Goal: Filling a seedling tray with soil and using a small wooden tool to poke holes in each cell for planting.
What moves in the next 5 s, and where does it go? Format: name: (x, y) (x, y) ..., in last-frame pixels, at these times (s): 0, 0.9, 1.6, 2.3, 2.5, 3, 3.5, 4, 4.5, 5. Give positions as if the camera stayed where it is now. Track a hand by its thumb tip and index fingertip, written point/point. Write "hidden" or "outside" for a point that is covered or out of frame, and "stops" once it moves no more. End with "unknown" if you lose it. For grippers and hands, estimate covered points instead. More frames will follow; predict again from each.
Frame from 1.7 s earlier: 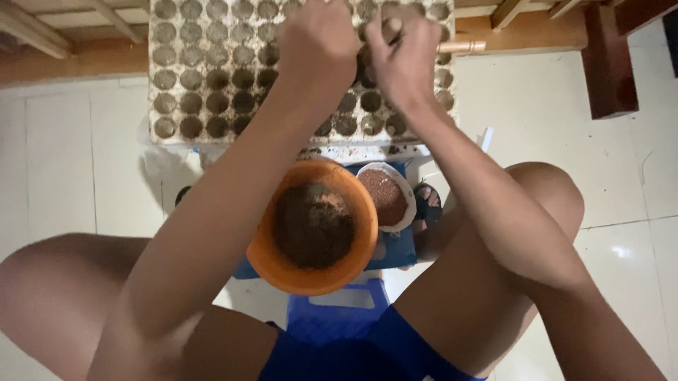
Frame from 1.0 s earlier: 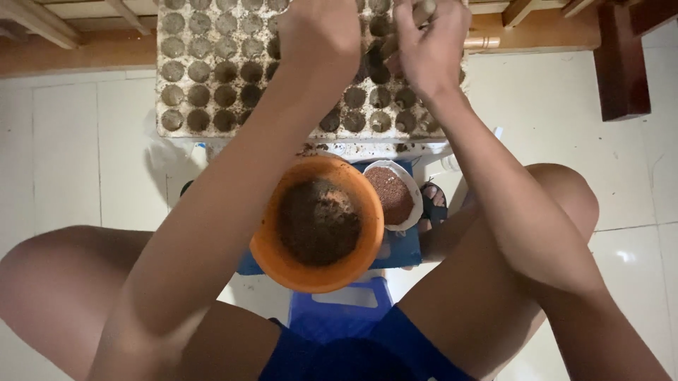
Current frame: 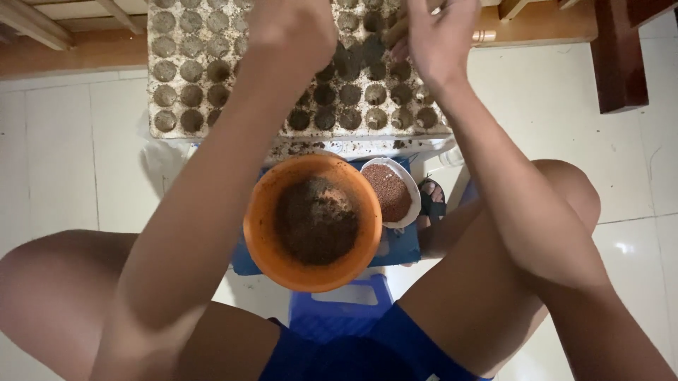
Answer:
small square spade with wooden handle: (398, 32) (396, 33) (400, 36) (367, 150) (343, 169) (323, 177) (325, 174) (324, 175) (329, 173) (338, 167)
small pointed trowel with wooden handle: (333, 53) (323, 48) (311, 36) (264, 179) (269, 183) hidden hidden hidden hidden (298, 181)
left hand: (268, 36)/(290, 55) (324, 36)/(310, 43) (283, 22)/(278, 37) (266, 180)/(237, 195) (265, 175)/(248, 199) (272, 187)/(269, 200) (286, 182)/(285, 191) (283, 182)/(280, 188) (284, 180)/(277, 179) (285, 176)/(278, 177)
right hand: outside/(395, 28) outside/(394, 24) outside/(401, 25) (376, 114)/(373, 138) (342, 146)/(355, 170) (301, 159)/(314, 170) (303, 155)/(320, 177) (311, 157)/(321, 179) (320, 156)/(321, 179) (334, 144)/(341, 174)

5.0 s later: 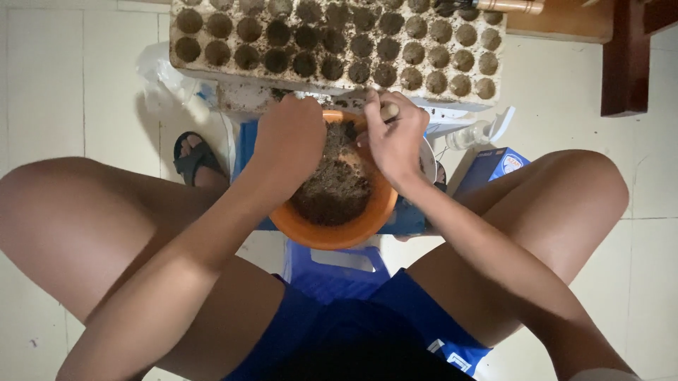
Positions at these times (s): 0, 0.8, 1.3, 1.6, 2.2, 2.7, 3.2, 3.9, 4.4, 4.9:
small square spade with wooden handle: (371, 123) (390, 120) (496, 51) (487, 58) (465, 83) (483, 78) (481, 74) (478, 68) (472, 62) (473, 55)
small pointed trowel with wooden handle: (325, 133) (333, 131) hidden hidden hidden (409, 79) (409, 76) (404, 57) stops
left hand: (313, 126)/(305, 127) (324, 125)/(309, 141) (390, 49)/(402, 61) (384, 71)/(392, 84) (375, 91)/(379, 98) (370, 93)/(379, 107) (374, 84)/(378, 96) (356, 81)/(376, 98) (390, 57)/(371, 96) (376, 62)/(369, 93)
right hand: (371, 97)/(373, 131) (400, 89)/(392, 126) outside/(508, 62) (520, 14)/(511, 75) (479, 52)/(480, 100) (514, 40)/(497, 85) (508, 32)/(501, 79) (510, 26)/(491, 75) (503, 21)/(480, 59) (505, 14)/(482, 54)

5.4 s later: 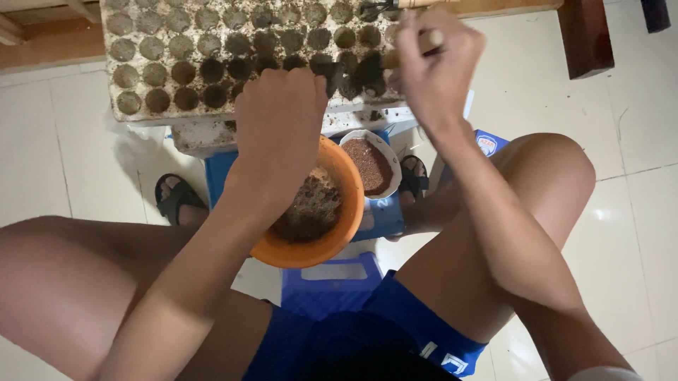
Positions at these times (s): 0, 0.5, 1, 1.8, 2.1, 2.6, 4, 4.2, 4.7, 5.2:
small square spade with wooden handle: (395, 58) (374, 77) (377, 72) (404, 55) (388, 63) (393, 60) (410, 47) (390, 59) (404, 47) (393, 50)
small pointed trowel with wooden handle: (322, 77) (326, 84) (329, 82) (342, 76) (340, 79) (342, 79) (343, 74) (343, 74) (342, 74) (340, 86)
left hand: (317, 80)/(301, 121) (320, 81)/(301, 121) (318, 85)/(303, 120) (309, 100)/(317, 118) (317, 106)/(323, 111) (317, 93)/(320, 101) (310, 82)/(319, 100) (317, 98)/(326, 100) (310, 78)/(315, 96) (306, 82)/(314, 97)
right hand: (409, 15)/(406, 62) (375, 41)/(380, 81) (379, 34)/(387, 79) (419, 6)/(429, 59) (398, 21)/(411, 69) (402, 18)/(408, 68) outside/(423, 61) (397, 17)/(407, 66) (410, 4)/(403, 54) (391, 6)/(399, 57)

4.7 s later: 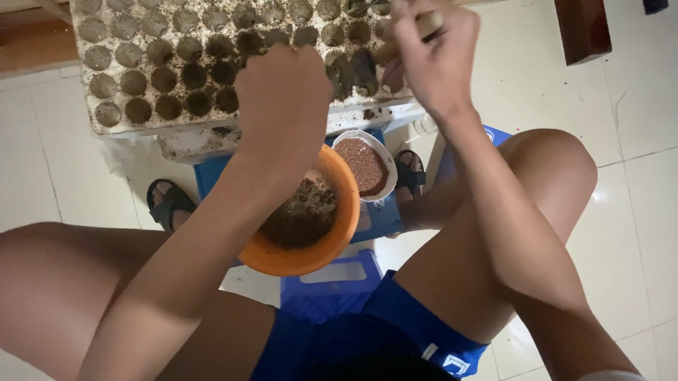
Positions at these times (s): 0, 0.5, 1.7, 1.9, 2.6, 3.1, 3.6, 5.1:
small square spade with wooden handle: (393, 49) (382, 51) (386, 47) (404, 41) (404, 43) (388, 52) (393, 55) (401, 52)
small pointed trowel with wooden handle: (329, 77) (327, 89) (325, 84) (310, 76) (308, 71) (259, 76) (262, 82) (301, 77)
left hand: (296, 82)/(301, 102) (292, 86)/(301, 103) (298, 76)/(295, 92) (294, 58)/(277, 79) (305, 44)/(278, 80) (252, 66)/(212, 119) (269, 74)/(235, 122) (292, 64)/(270, 105)
right hand: (398, 2)/(393, 56) (378, 5)/(389, 59) (386, 16)/(391, 41) outside/(406, 38) outside/(405, 57) (401, 5)/(384, 49) (416, 22)/(396, 63) (424, 4)/(403, 47)

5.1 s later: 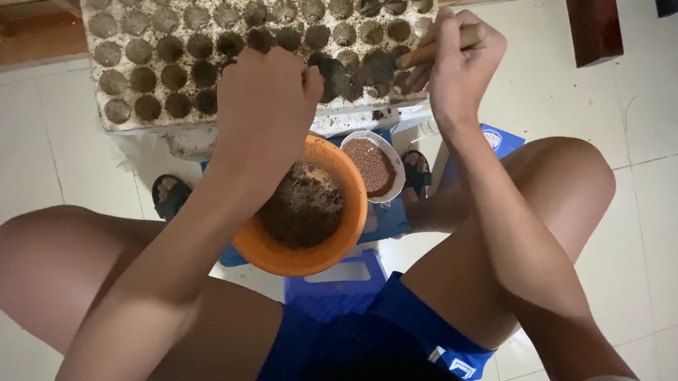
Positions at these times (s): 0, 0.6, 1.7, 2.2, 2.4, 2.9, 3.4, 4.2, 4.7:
small square spade with wooden handle: (418, 56) (412, 56) (402, 49) (431, 49) (390, 124) (319, 154) (307, 157) (300, 157) (298, 160)
small pointed trowel with wooden handle: (316, 79) (329, 83) (316, 96) (285, 100) (259, 159) hidden hidden hidden hidden
left hand: (307, 66)/(284, 108) (291, 93)/(296, 110) (303, 74)/(285, 110) (276, 77)/(236, 126) (259, 154)/(253, 168) (254, 157)/(252, 172) (272, 164)/(268, 169) (265, 167)/(261, 171) (267, 167)/(267, 179)
right hand: (444, 8)/(420, 51) (428, 5)/(416, 51) (404, 2)/(403, 48) outside/(430, 49) (407, 69)/(385, 130) (301, 131)/(323, 153) (282, 138)/(296, 155) (276, 137)/(296, 161) (266, 140)/(289, 163)

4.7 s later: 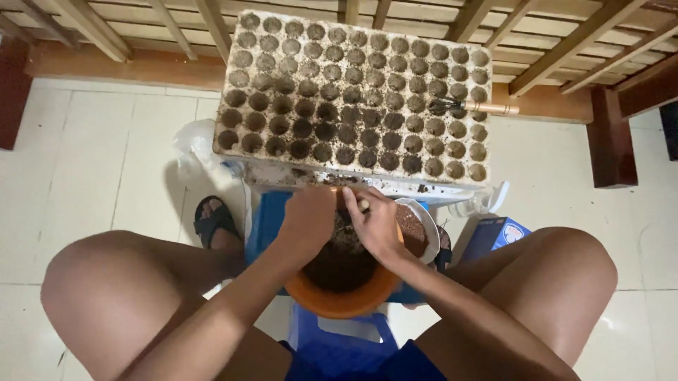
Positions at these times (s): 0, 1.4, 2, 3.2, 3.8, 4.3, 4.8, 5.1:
small square spade with wooden handle: (360, 212) (360, 211) (354, 211) (370, 205) (440, 168) (455, 119) (457, 121) (477, 143)
small pointed trowel with wooden handle: hidden hidden hidden (333, 214) (384, 178) (386, 169) (388, 159) (389, 153)
left hand: (324, 211)/(323, 222) (320, 211)/(315, 213) (320, 210)/(316, 209) (326, 205)/(316, 201) (361, 163)/(371, 162) (412, 114)/(419, 122) (407, 115)/(415, 120) (360, 125)/(374, 141)
right hand: (339, 190)/(350, 213) (357, 194)/(354, 216) (347, 191)/(353, 214) (364, 186)/(365, 208) (456, 140)/(438, 172) (454, 100)/(464, 127) (461, 89)/(486, 121) (496, 111)/(488, 148)

